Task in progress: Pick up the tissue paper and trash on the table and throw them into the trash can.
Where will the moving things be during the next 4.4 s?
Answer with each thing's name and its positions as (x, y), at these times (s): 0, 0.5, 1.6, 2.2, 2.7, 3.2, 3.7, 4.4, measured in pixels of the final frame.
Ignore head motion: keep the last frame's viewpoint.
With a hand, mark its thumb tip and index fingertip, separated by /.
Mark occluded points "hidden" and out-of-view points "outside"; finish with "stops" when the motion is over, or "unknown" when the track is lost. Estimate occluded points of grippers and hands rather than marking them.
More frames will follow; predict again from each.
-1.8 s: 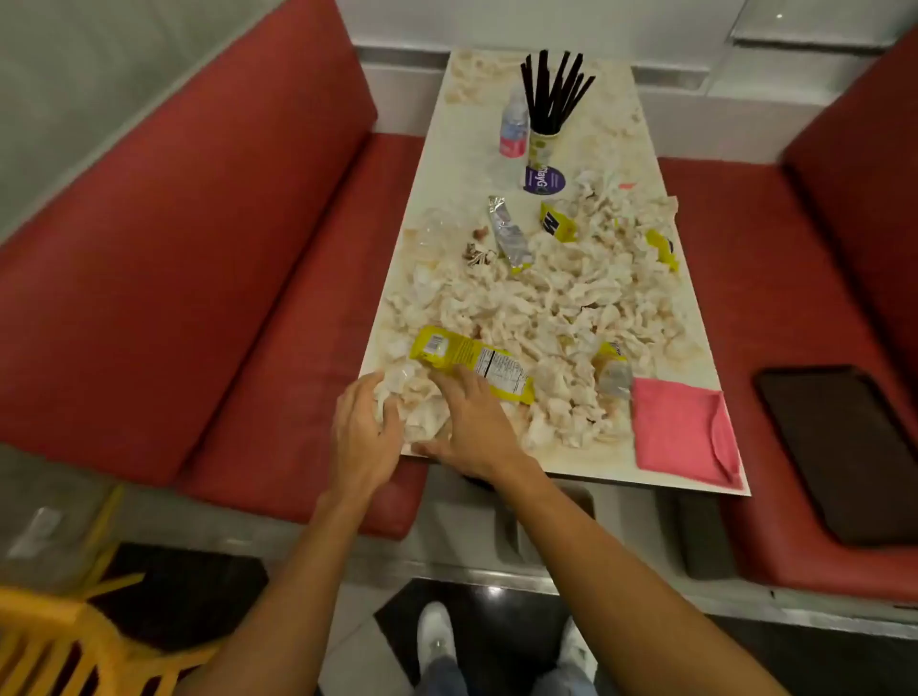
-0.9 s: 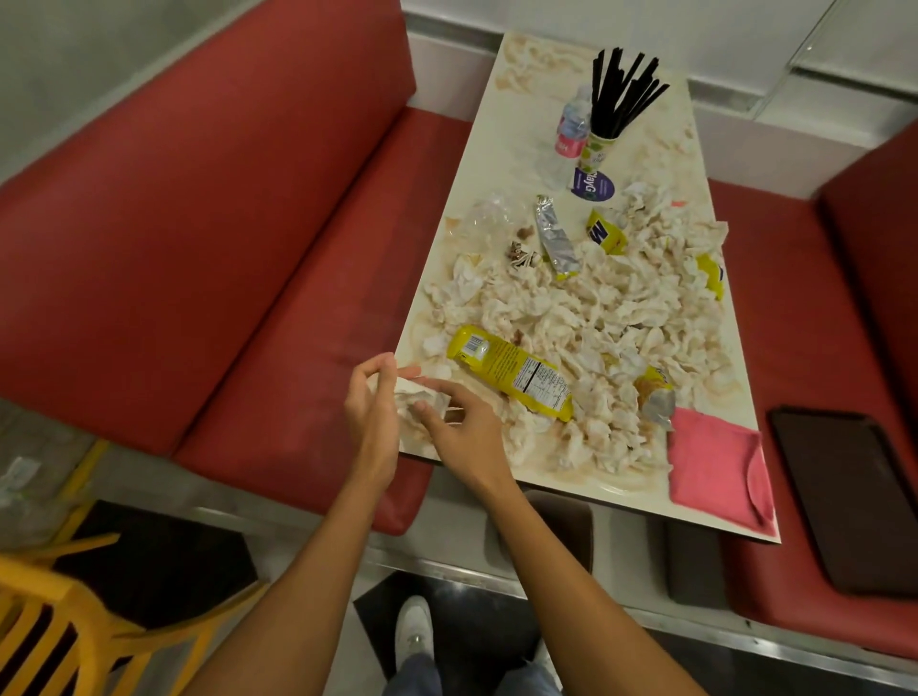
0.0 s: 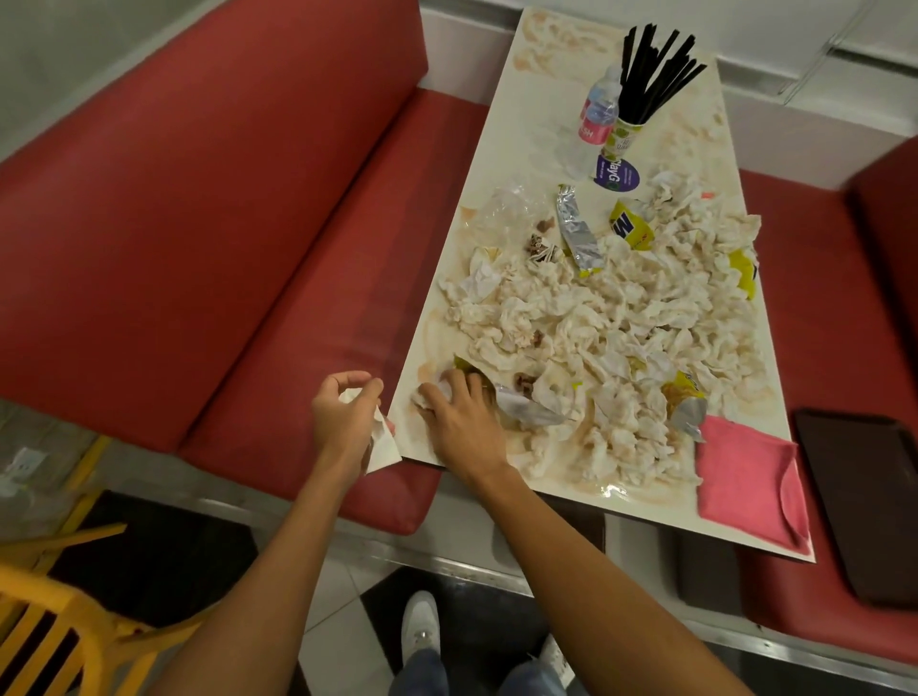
yellow snack wrapper with nutrition label: (509, 399) (527, 387) (513, 366) stops
white crumpled napkin: (376, 435) (397, 443) (433, 446) (628, 532) (662, 652) (586, 568) (553, 539) (567, 566)
small crumpled tissue wad: (427, 396) (472, 385) (552, 362) (723, 525) (721, 640) (629, 573) (575, 533) (591, 550)
left hand: (379, 382)/(370, 380) (405, 393)/(397, 389) (448, 394)/(439, 392) (652, 486)/(639, 474) (679, 614)/(668, 597) (587, 549)/(586, 529) (556, 532)/(557, 514) (576, 555)/(575, 545)
right hand: (429, 409)/(430, 394) (480, 403)/(468, 371) (530, 352)/(527, 349) (694, 516)/(687, 505) (708, 634)/(705, 625) (624, 573)/(627, 564) (575, 538)/(573, 533) (594, 575)/(587, 558)

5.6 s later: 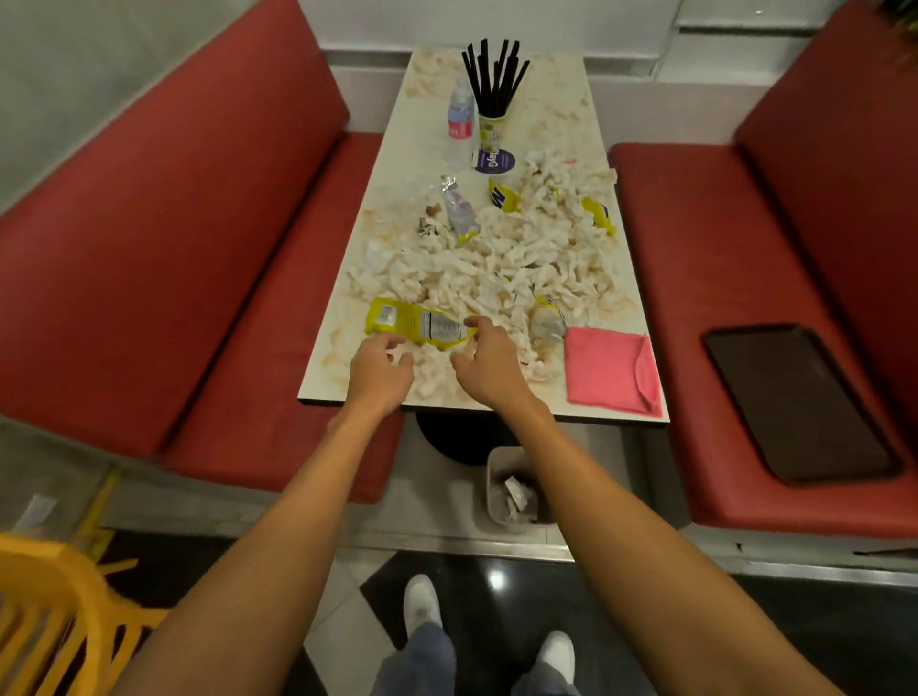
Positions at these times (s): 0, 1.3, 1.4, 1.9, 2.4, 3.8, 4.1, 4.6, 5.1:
yellow snack wrapper with nutrition label: (419, 324) (390, 339) (391, 341) (371, 321) (362, 329) (372, 343) (385, 329) (371, 338) (331, 323)
stained crumpled tissue bunch: hidden hidden hidden (442, 325) (425, 326) (434, 286) (427, 302) (436, 295) (401, 320)
left hand: (407, 356)/(404, 342) (379, 318)/(381, 303) (373, 316)/(378, 302) (365, 313)/(378, 305) (352, 317)/(364, 316) (362, 306)/(371, 322) (371, 290)/(376, 306) (357, 303)/(363, 314) (338, 306)/(343, 312)
right hand: (454, 357)/(465, 324) (395, 322)/(396, 311) (396, 324)/(400, 308) (375, 330)/(376, 312) (422, 334)/(427, 307) (420, 267)/(427, 282) (403, 299)/(414, 307) (421, 292)/(435, 301) (384, 328)/(394, 322)

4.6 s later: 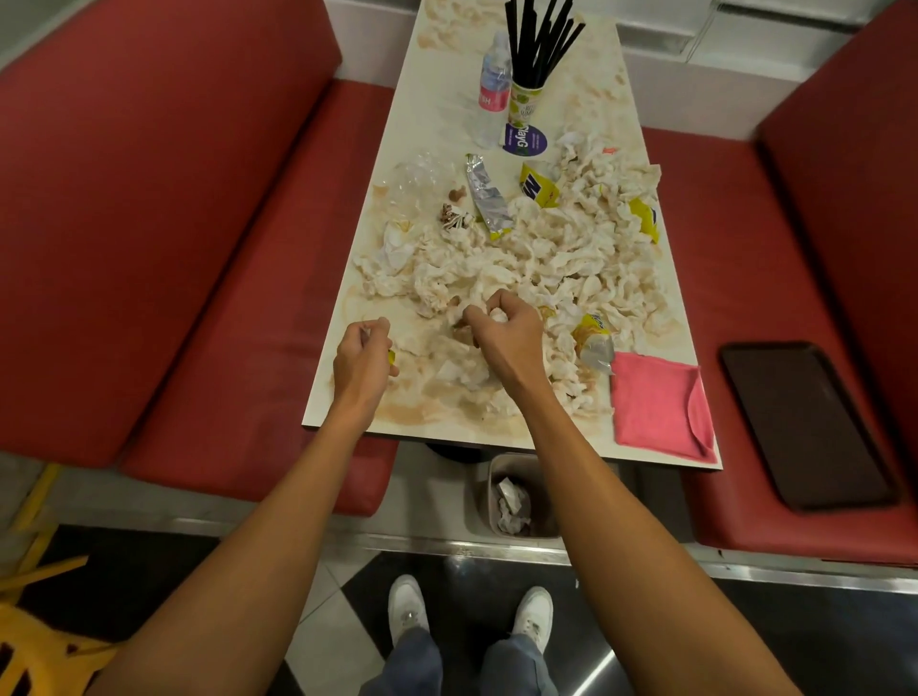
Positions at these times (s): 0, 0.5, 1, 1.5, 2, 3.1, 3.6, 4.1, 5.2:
yellow snack wrapper with nutrition label: (390, 356) (339, 331) (361, 262) (372, 277) (379, 292) (457, 303) (370, 256) (396, 287) (374, 275)
stained crumpled tissue bunch: (488, 323) (430, 338) (442, 334) (492, 332) (462, 343) (496, 339) (483, 339) (482, 346) (531, 330)
left hand: (383, 321)/(388, 332) (357, 320)/(362, 327) (371, 254)/(370, 263) (380, 272)/(382, 274) (389, 283)/(391, 291) (454, 313)/(465, 293) (375, 260)/(380, 244) (404, 289)/(407, 274) (390, 280)/(394, 263)
right hand: (470, 318)/(487, 331) (410, 347)/(419, 338) (429, 328)/(432, 319) (500, 261)/(523, 272) (451, 338)/(448, 328) (481, 336)/(481, 330) (468, 335)/(468, 332) (468, 341)/(467, 338) (513, 315)/(516, 312)

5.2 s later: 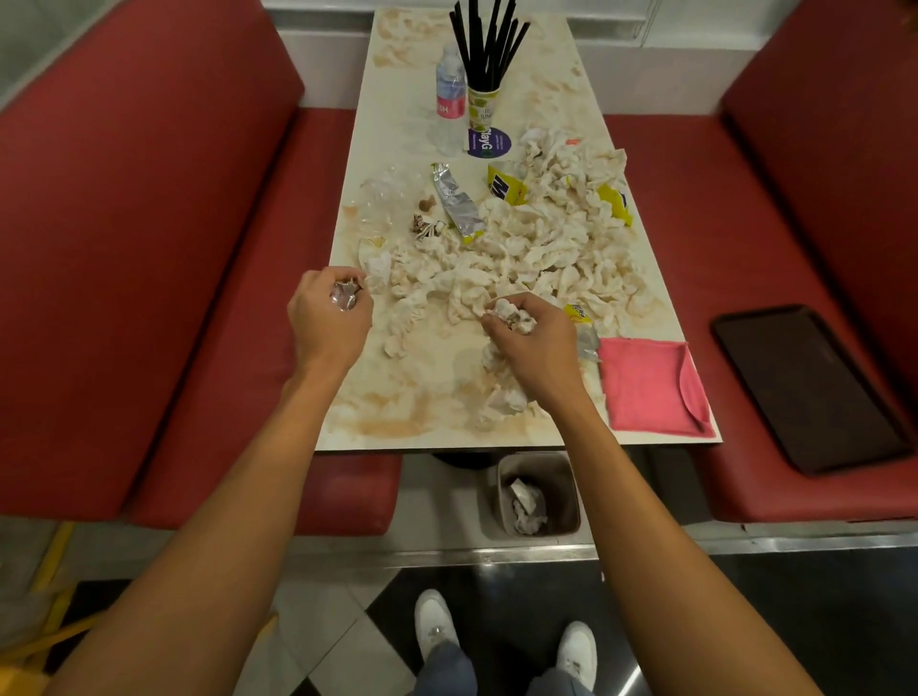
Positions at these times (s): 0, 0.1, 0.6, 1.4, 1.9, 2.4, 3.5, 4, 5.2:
yellow snack wrapper with nutrition label: (344, 293) (357, 299) (492, 391) (540, 505) (501, 485) (520, 481) (516, 508) stops
stained crumpled tissue bunch: (509, 327) (516, 329) (598, 425) (609, 527) (537, 491) (533, 502) stops
white crumpled tissue bunch: hidden hidden (498, 405) (498, 405) (498, 405) (498, 405) (498, 405) (498, 405) (482, 386)
left hand: (363, 296)/(365, 279) (375, 304)/(380, 287) (539, 409)/(543, 399) (581, 511)/(581, 497) (521, 485)/(523, 477) (545, 480)/(530, 473) (554, 504)/(556, 496) (534, 438)/(538, 425) (489, 405)/(471, 359)
right hand: (487, 315)/(490, 311) (497, 321)/(500, 319) (608, 406)/(606, 394) (618, 501)/(618, 497) (543, 481)/(553, 466) (574, 494)/(568, 488) (599, 515)/(584, 512) (589, 444)/(573, 425) (499, 403)/(496, 376)

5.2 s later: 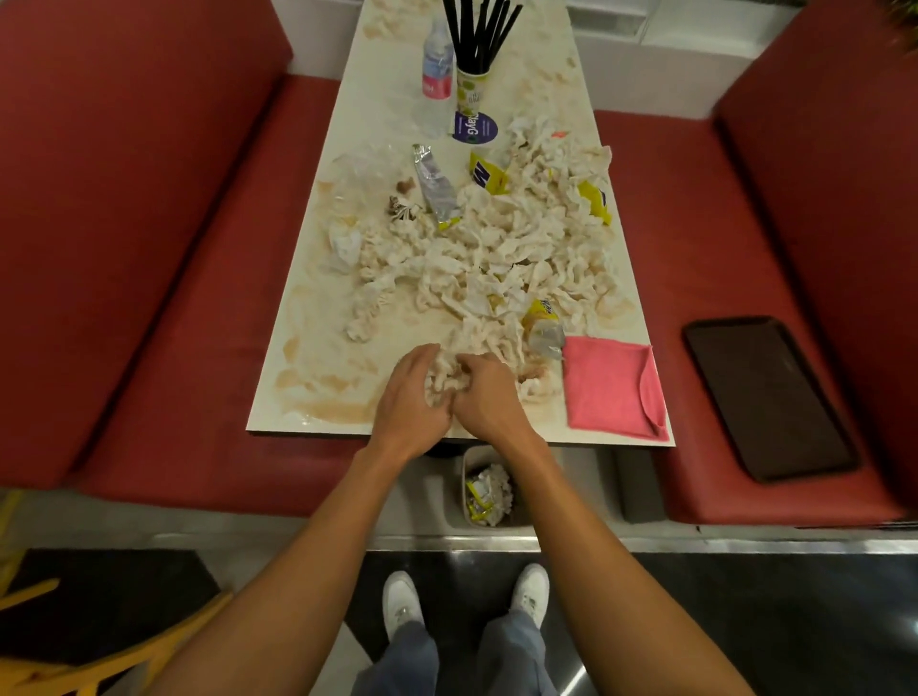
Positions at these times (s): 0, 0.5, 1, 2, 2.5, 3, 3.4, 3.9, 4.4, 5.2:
white crumpled tissue bunch: (443, 376) (445, 376) (443, 371) (408, 347) (413, 350) (416, 350) (418, 346) (403, 343) (396, 347) (393, 355)
crumpled tissue wad: (509, 359) (509, 359) (509, 359) (509, 359) (509, 359) (517, 367) (498, 382) (487, 346) (485, 357) (483, 372)
left hand: (448, 395)/(434, 348) (435, 382)/(433, 343) (434, 384)/(442, 348) (425, 333)/(418, 339) (432, 330)/(432, 344) (429, 333)/(413, 334) (430, 330)/(419, 334) (414, 328)/(406, 330) (409, 333)/(401, 336) (408, 340)/(398, 341)
right hand: (457, 394)/(459, 367) (478, 386)/(471, 355) (470, 391)/(451, 370) (476, 344)/(476, 337) (435, 368)/(436, 364) (514, 387)/(522, 363) (496, 400)/(496, 381) (481, 370)/(484, 326) (484, 376)/(475, 348) (467, 387)/(470, 362)

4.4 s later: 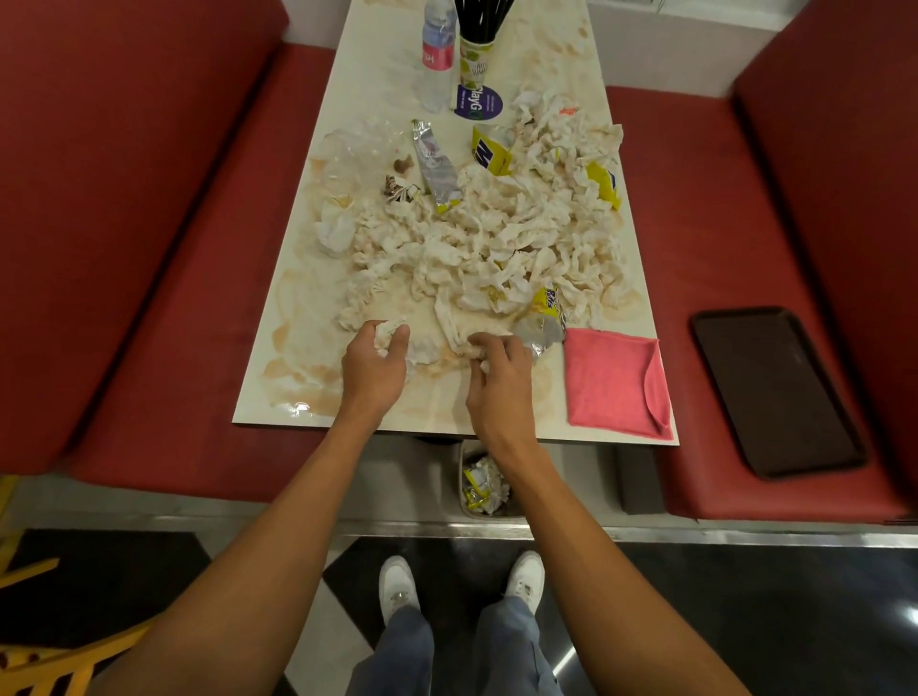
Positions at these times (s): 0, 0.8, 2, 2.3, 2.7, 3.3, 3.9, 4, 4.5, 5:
white crumpled tissue bunch: (389, 337) (386, 346) (507, 455) (523, 501) (502, 486) (477, 457) (498, 466) (500, 471) (510, 496) (510, 496)
crumpled tissue wad: (483, 349) (481, 364) (551, 444) (557, 488) (539, 483) (499, 466) (498, 488) stops
left hand: (403, 324)/(395, 326) (401, 331)/(391, 331) (522, 446)/(519, 441) (537, 498)/(533, 488) (513, 480)/(502, 477) (483, 456)/(475, 455) (505, 468)/(490, 451) (503, 467)/(493, 457) (506, 488)/(505, 483) (515, 470)/(514, 461)
right hand: (481, 370)/(472, 340) (462, 381)/(466, 355) (560, 466)/(561, 456) (575, 512)/(576, 502) (548, 491)/(552, 484) (499, 475)/(502, 460) (539, 477)/(530, 473) (537, 477)/(527, 475) (538, 488)/(525, 481) (561, 474)/(540, 467)

